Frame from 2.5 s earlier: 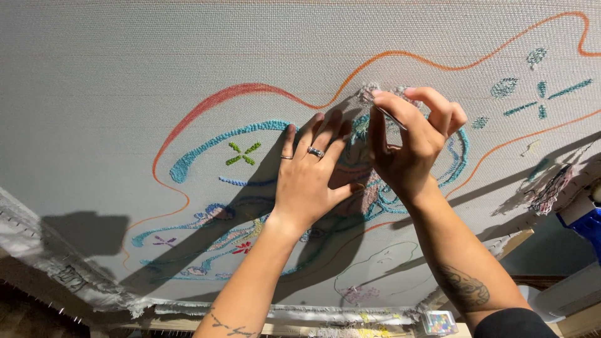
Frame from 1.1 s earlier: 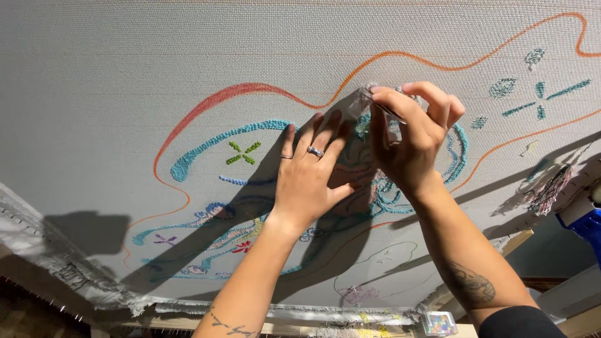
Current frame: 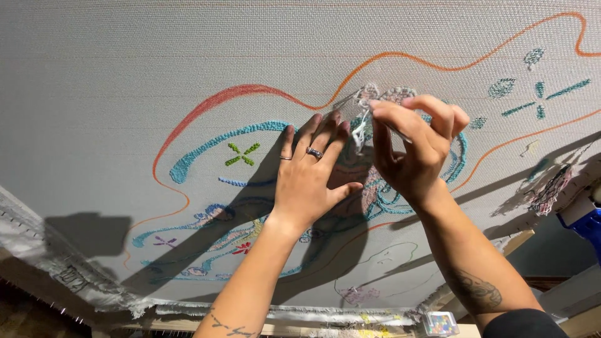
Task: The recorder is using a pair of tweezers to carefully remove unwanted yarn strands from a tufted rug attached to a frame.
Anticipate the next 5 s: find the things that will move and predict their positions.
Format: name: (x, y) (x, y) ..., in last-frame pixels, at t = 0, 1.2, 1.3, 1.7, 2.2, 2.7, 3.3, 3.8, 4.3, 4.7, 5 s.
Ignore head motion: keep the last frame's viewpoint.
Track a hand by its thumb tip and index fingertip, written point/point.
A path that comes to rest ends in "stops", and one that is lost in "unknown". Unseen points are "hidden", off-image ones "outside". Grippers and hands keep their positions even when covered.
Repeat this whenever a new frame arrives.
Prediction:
metal tweezers: (391, 126) (394, 130) (404, 127) (412, 111) (394, 108) (393, 107) (397, 115) (401, 134) (392, 115) (388, 106) (411, 104)
clump of loose white yarn strands: (361, 128) (366, 136) (367, 135) (376, 111) (368, 113) (368, 113) (374, 113) (379, 130) (366, 111) (364, 109) (382, 107)
left hand: (361, 189)/(348, 126) (348, 133)/(348, 110) (358, 123)/(351, 98) (370, 108)/(363, 105) (367, 149)/(352, 121) (380, 168)/(367, 159) (365, 123)/(350, 91) (363, 124)/(346, 86) (357, 129)/(347, 85) stops
right hand: (373, 112)/(370, 110) (380, 123)/(377, 122) (387, 124)/(386, 118) (397, 102)/(397, 101) (384, 94)/(376, 95) (382, 91)/(372, 94) (387, 101)/(378, 101) (386, 111)/(382, 120) (380, 99)/(371, 102) (380, 97)/(376, 88) (402, 91)/(397, 87)

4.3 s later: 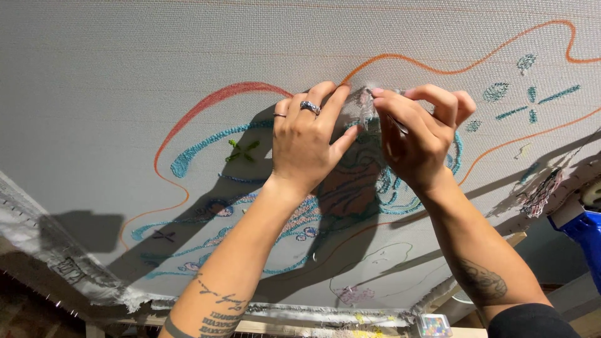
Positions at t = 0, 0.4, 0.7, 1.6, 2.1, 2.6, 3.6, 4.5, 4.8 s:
metal tweezers: (391, 115) (387, 107) (409, 105) (390, 106) (398, 103) (403, 114) (396, 102) stops
clump of loose white yarn strands: (365, 111) (363, 109) (381, 108) (369, 107) (371, 108) (376, 125) (371, 109) (370, 115) (371, 109)
left hand: (356, 129)/(348, 85) (354, 127)/(344, 87) (356, 129)/(345, 88) (354, 133)/(346, 89) (355, 134)/(346, 85) (354, 137)/(346, 84) stops
right hand: (379, 99)/(371, 102) (380, 98)/(376, 89) (401, 92)/(395, 88) (385, 93)/(378, 88) (390, 96)/(387, 86) (392, 105)/(389, 98) (387, 92)/(382, 85) (382, 112)/(385, 89) (389, 94)/(385, 89)

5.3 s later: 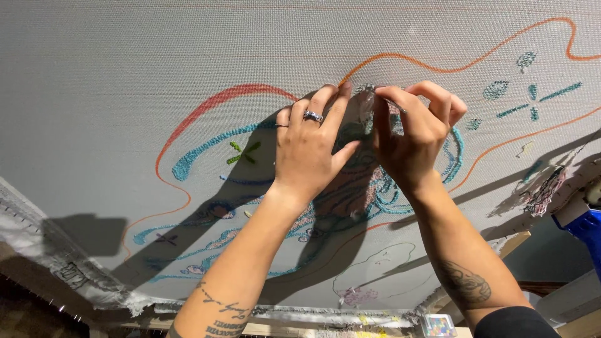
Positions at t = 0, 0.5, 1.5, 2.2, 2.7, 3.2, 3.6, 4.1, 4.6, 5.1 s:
metal tweezers: (390, 102) (396, 103) (420, 118) (419, 113) (425, 116) (420, 121) (398, 106) (398, 106) (404, 111) (420, 127)
clump of loose white yarn strands: (367, 109) (371, 113) (386, 105) (388, 112) (387, 110) (383, 109) (374, 112) (375, 114) (375, 123) (384, 133)
right hand: (381, 95)/(378, 89) (386, 104)/(387, 89) (410, 100)/(404, 99) (409, 100)/(404, 97) (414, 100)/(409, 98) (408, 105)/(404, 105) (386, 106)/(386, 94) (386, 113)/(388, 94) (390, 108)/(391, 96) (403, 120)/(403, 111)

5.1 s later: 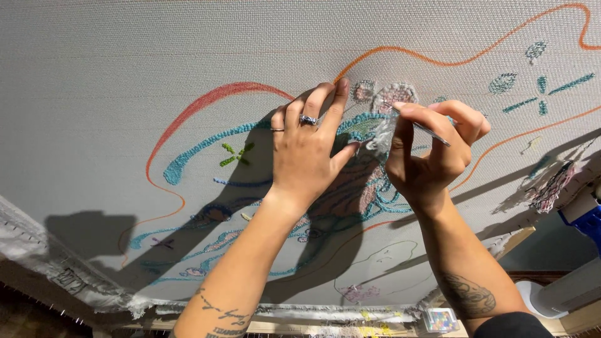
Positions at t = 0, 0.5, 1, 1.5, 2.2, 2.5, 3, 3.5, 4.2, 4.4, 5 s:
metal tweezers: (421, 127) (398, 106) (404, 114) (393, 107) (390, 117) (396, 136) (394, 122) (392, 119) (390, 117) (414, 137) (394, 119)
clump of loose white yarn strands: (382, 133) (372, 114) (377, 125) (370, 113) (368, 118) (368, 124) (366, 123) (369, 119) (367, 118) (379, 121) (368, 121)
right hand: (402, 119)/(402, 109) (382, 118)/(385, 94) (388, 121)/(388, 103) (382, 101)/(380, 92) (380, 100)/(377, 98) (389, 116)/(380, 117) (384, 104)/(379, 101) (383, 100)/(378, 100) (382, 99)/(376, 99) (397, 111)/(392, 116) (385, 101)/(378, 103)

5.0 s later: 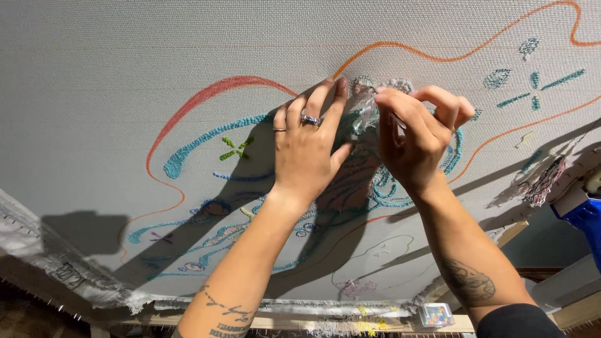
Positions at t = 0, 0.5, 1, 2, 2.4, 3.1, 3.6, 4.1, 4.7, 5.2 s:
metal tweezers: (392, 113) (389, 109) (398, 109) (402, 127) (416, 129) (443, 127) (440, 130) (406, 144) (448, 179) (436, 184)
clump of loose white yarn strands: (366, 115) (367, 113) (371, 119) (371, 126) (382, 128) (370, 149) (370, 147) (367, 152) (372, 167) (347, 154)
left hand: (346, 142)/(342, 84) (347, 142)/(341, 84) (346, 143)/(341, 84) (339, 141)/(341, 87) (373, 98)/(373, 84) (371, 107)/(370, 99) (372, 118)/(364, 117) (351, 163)/(357, 149) (374, 176)/(372, 172) (341, 162)/(340, 155)
right hand: (383, 95)/(377, 96) (384, 92)/(376, 91) (388, 100)/(386, 94) (392, 109)/(385, 111) (395, 118)/(400, 115) (416, 116)/(419, 111) (414, 119)/(427, 112) (388, 135)/(389, 124) (432, 173)/(434, 170) (422, 182)/(423, 174)

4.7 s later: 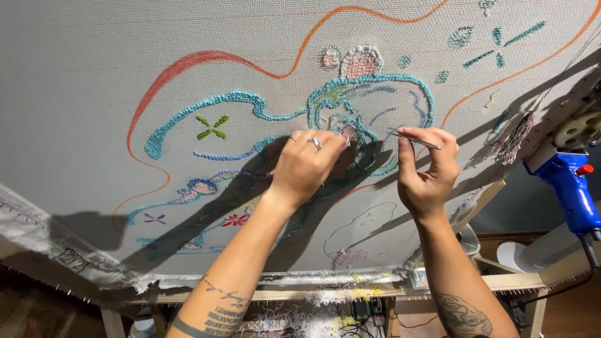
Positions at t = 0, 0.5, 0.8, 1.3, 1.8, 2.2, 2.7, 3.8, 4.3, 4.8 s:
metal tweezers: (415, 140) (405, 146) (408, 141) (410, 144) (418, 144) (379, 142) (386, 103) (345, 101) (347, 83) (348, 79)
clump of loose white yarn strands: (346, 134) (320, 123) (326, 120) hidden hidden hidden hidden hidden hidden hidden
left hand: (347, 142)/(346, 139) (315, 131)/(314, 124) (322, 124)/(324, 114) (344, 181)/(326, 174) (327, 204)/(330, 200) (334, 176)/(329, 161) (358, 111)/(336, 64) (340, 120)/(315, 75) (336, 123)/(316, 77) (332, 125)/(315, 77)
right hand: (401, 136)/(402, 132) (392, 145)/(393, 137) (395, 140)/(397, 133) (397, 142)/(399, 136) (401, 140)/(403, 134) (373, 136)/(371, 126) (374, 101)/(379, 88) (337, 93)/(339, 90) (340, 75)/(340, 75) (342, 72)/(343, 69)

